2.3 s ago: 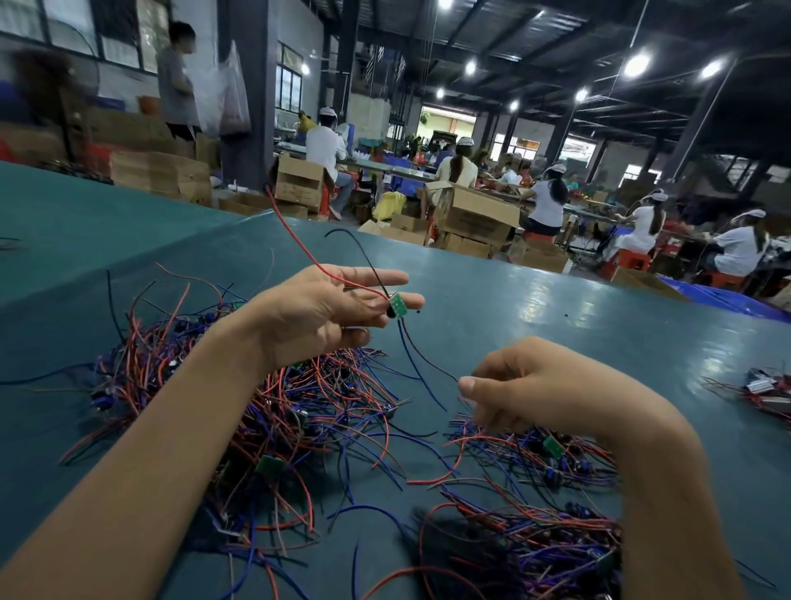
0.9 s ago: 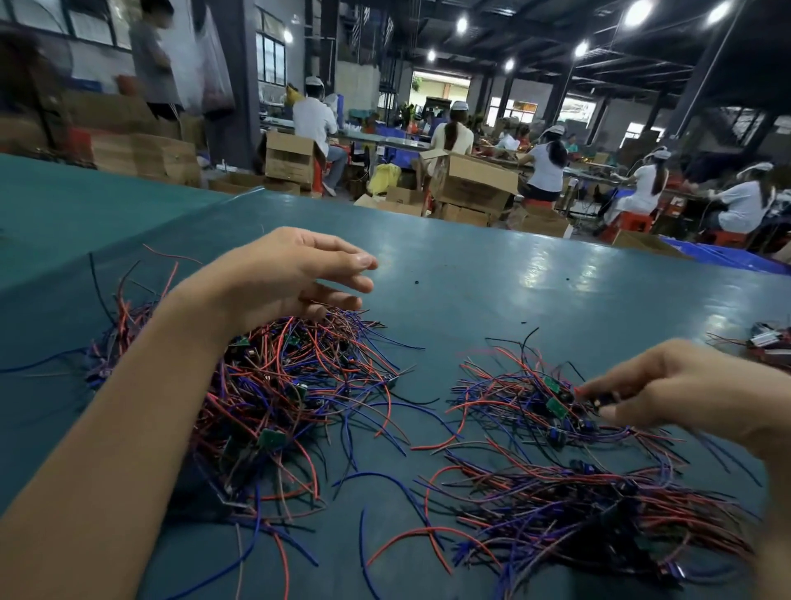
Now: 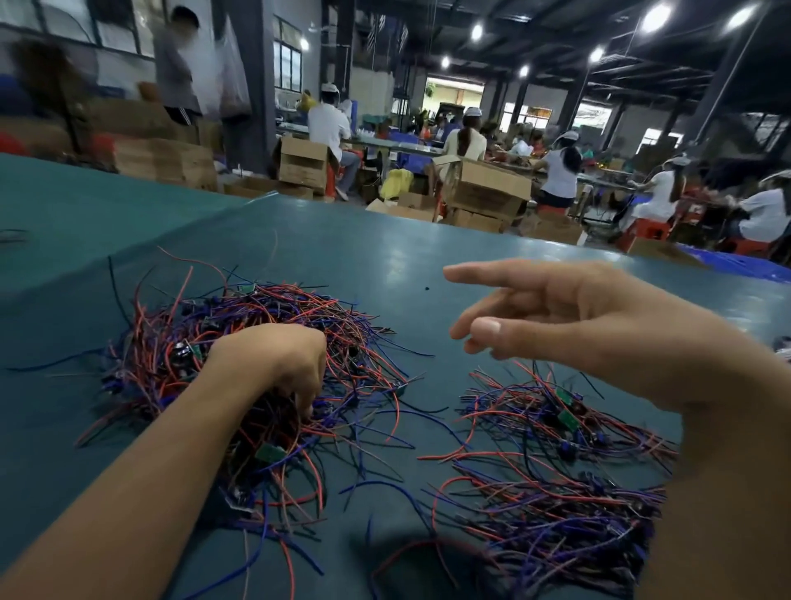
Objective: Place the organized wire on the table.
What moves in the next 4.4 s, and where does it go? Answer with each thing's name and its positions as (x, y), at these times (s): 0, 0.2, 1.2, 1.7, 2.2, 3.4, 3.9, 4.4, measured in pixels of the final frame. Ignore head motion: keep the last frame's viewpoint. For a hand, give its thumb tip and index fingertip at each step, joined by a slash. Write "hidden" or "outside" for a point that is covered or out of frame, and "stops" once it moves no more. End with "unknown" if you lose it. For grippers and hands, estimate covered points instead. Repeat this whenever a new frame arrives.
small circuit board with coloured wire leads: hidden hidden (387, 255) (439, 285) (426, 306) (434, 285) (473, 270) (429, 284)
left hand: (310, 416)/(309, 399) (307, 398)/(310, 382) (407, 258)/(396, 235) (449, 294)/(451, 268) (432, 315)/(435, 305) (431, 293)/(438, 281) (425, 421)/(413, 423) (438, 252)/(429, 286)
right hand: (494, 346)/(442, 278) (458, 365)/(439, 324) (447, 305)/(427, 319) (447, 282)/(441, 285) (500, 279)/(493, 280) (446, 271)/(440, 284) (472, 270)/(463, 279) (427, 288)/(422, 307)

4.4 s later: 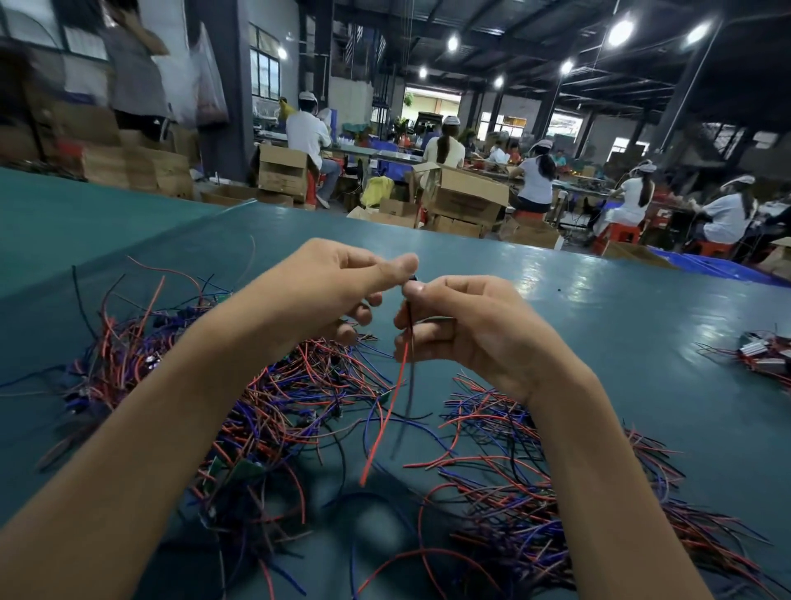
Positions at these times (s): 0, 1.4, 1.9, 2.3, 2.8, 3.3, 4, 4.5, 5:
small circuit board with coloured wire leads: (409, 287) (512, 330) (616, 495) hidden hidden hidden hidden hidden hidden
green circuit board with coloured wire leads: hidden hidden hidden hidden (382, 392) (415, 309) (426, 299) (411, 319) (383, 374)
left hand: (418, 255)/(409, 290) (435, 291)/(439, 292) (533, 494)/(535, 480) (350, 362)/(355, 358) (377, 388)/(372, 384) (418, 311)/(411, 303) (423, 280)/(428, 297) (431, 277)/(444, 292) (373, 273)/(372, 287)
right hand: (407, 292)/(403, 311) (530, 338)/(526, 353) (638, 493)/(642, 488) (441, 345)/(439, 340) (419, 349)/(424, 348) (416, 302)/(407, 336) (421, 287)/(418, 329) (412, 308)/(403, 338) (372, 352)/(355, 370)

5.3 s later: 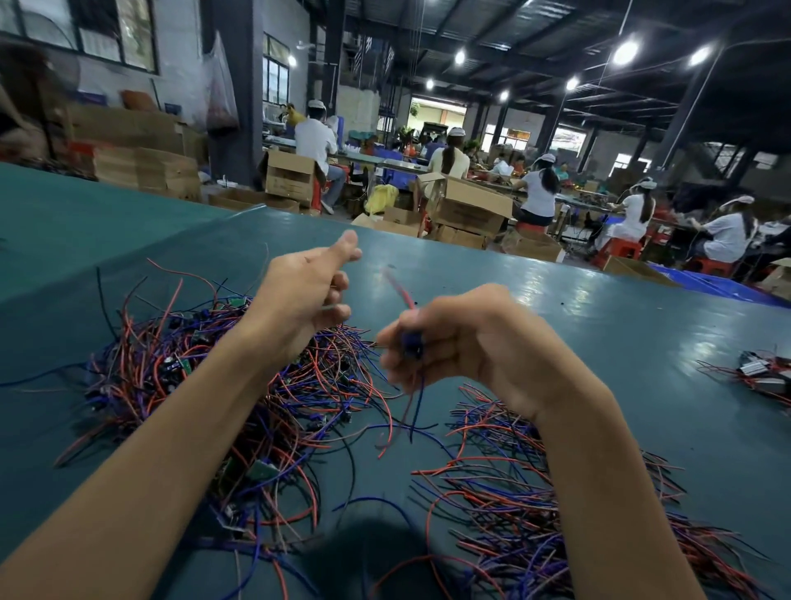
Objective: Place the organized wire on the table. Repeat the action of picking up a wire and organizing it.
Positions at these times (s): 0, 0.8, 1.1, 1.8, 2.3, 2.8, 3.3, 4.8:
green circuit board with coloured wire leads: (412, 341) (400, 270) (393, 279) (356, 269) (417, 269) (448, 293) (472, 298) (615, 513)
left hand: (357, 235)/(363, 264) (407, 259)/(412, 282) (405, 267)/(408, 288) (359, 242)/(355, 268) (408, 270)/(442, 293) (444, 289)/(458, 311) (440, 301)/(443, 306) (339, 395)/(346, 373)
right hand: (408, 327)/(382, 348) (414, 282)/(380, 314) (385, 291)/(358, 319) (370, 357)/(390, 402) (482, 293)/(468, 323) (484, 259)/(461, 259) (544, 266)/(524, 268) (522, 298)/(532, 303)

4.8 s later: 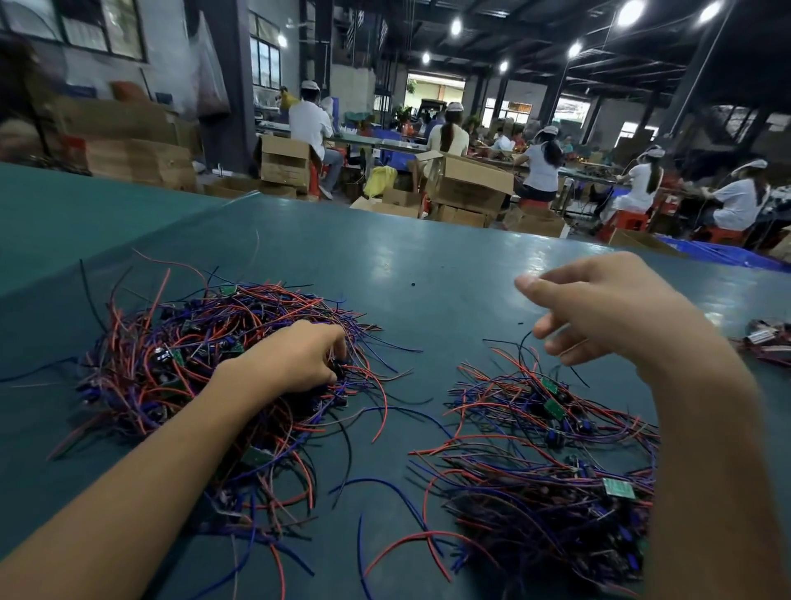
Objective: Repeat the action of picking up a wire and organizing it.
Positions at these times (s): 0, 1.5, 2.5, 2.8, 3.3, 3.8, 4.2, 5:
small circuit board with red and black leads: hidden (357, 318) (418, 230) (522, 251) (519, 402) (519, 402) hidden hidden
small circuit board with coloured wire leads: hidden hidden hidden hidden (347, 360) (347, 360) (347, 360) (347, 380)
left hand: (336, 379)/(342, 357) (376, 303)/(358, 312) (406, 251)/(406, 251) (396, 261)/(394, 266) (315, 344)/(318, 332) (316, 349)/(307, 347) (308, 354)/(310, 356) (293, 349)/(297, 353)
right hand: (515, 272)/(526, 277) (453, 288)/(461, 308) (429, 254)/(408, 266) (525, 265)/(517, 273) (531, 363)/(530, 358) (499, 354)/(501, 341) (391, 352)/(385, 337) (356, 383)/(353, 392)

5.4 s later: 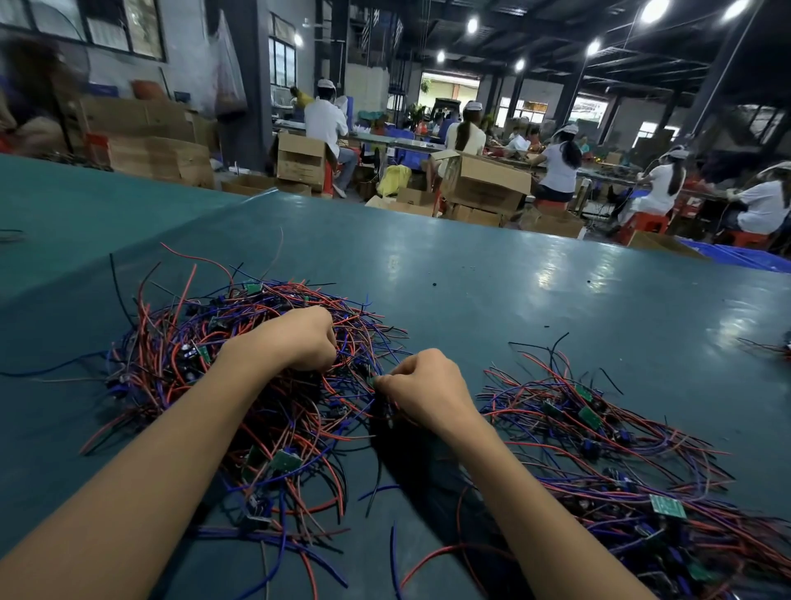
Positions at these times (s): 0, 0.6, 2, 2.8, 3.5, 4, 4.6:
small circuit board with coloured wire leads: (374, 382) (462, 272) (395, 347) (439, 291) (424, 252) (405, 246) (359, 243)
left hand: (319, 358)/(335, 360) (400, 261)/(393, 300) (386, 250)/(366, 263) (450, 294)/(452, 317) (429, 266)/(438, 274) (414, 266)/(402, 235) (369, 258)/(350, 246)
right hand: (377, 380)/(392, 397) (461, 274)/(443, 276) (383, 315)/(373, 342) (435, 275)/(413, 281) (425, 266)/(408, 297) (407, 283)/(395, 317) (368, 354)/(387, 410)

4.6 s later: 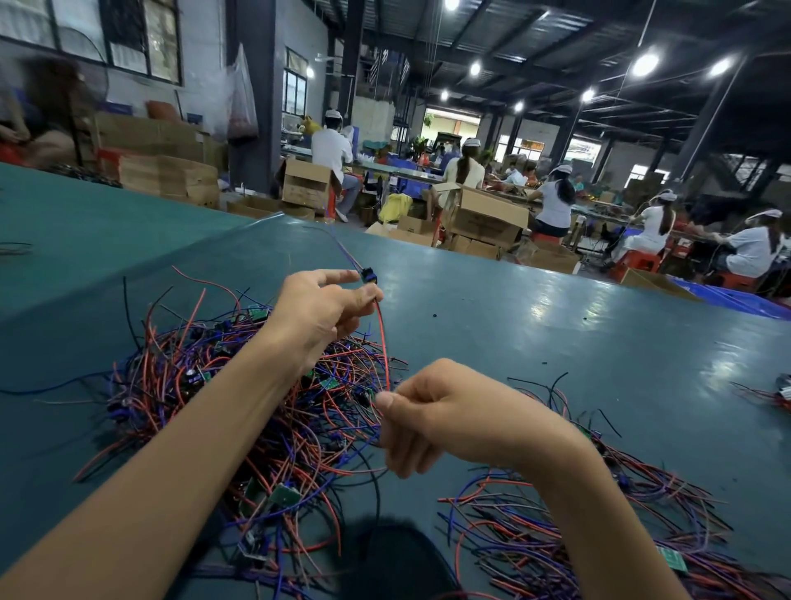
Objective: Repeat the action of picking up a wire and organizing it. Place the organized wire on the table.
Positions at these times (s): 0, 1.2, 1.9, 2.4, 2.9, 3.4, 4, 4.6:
small circuit board with coloured wire leads: (368, 277) (446, 305) (570, 417) (627, 540) hidden hidden hidden hidden
left hand: (377, 292)/(358, 279) (435, 297)/(433, 317) (517, 431)/(510, 437) (427, 419)/(429, 399) (341, 384)/(343, 345) (377, 378)/(411, 336) (414, 451)/(444, 426) (422, 434)/(431, 399)
right hand: (373, 389)/(390, 447) (483, 286)/(466, 288) (640, 406)/(618, 408) (758, 542)/(756, 532) (405, 470)/(408, 458) (428, 432)/(424, 407) (439, 436)/(430, 438) (434, 441)/(433, 428)

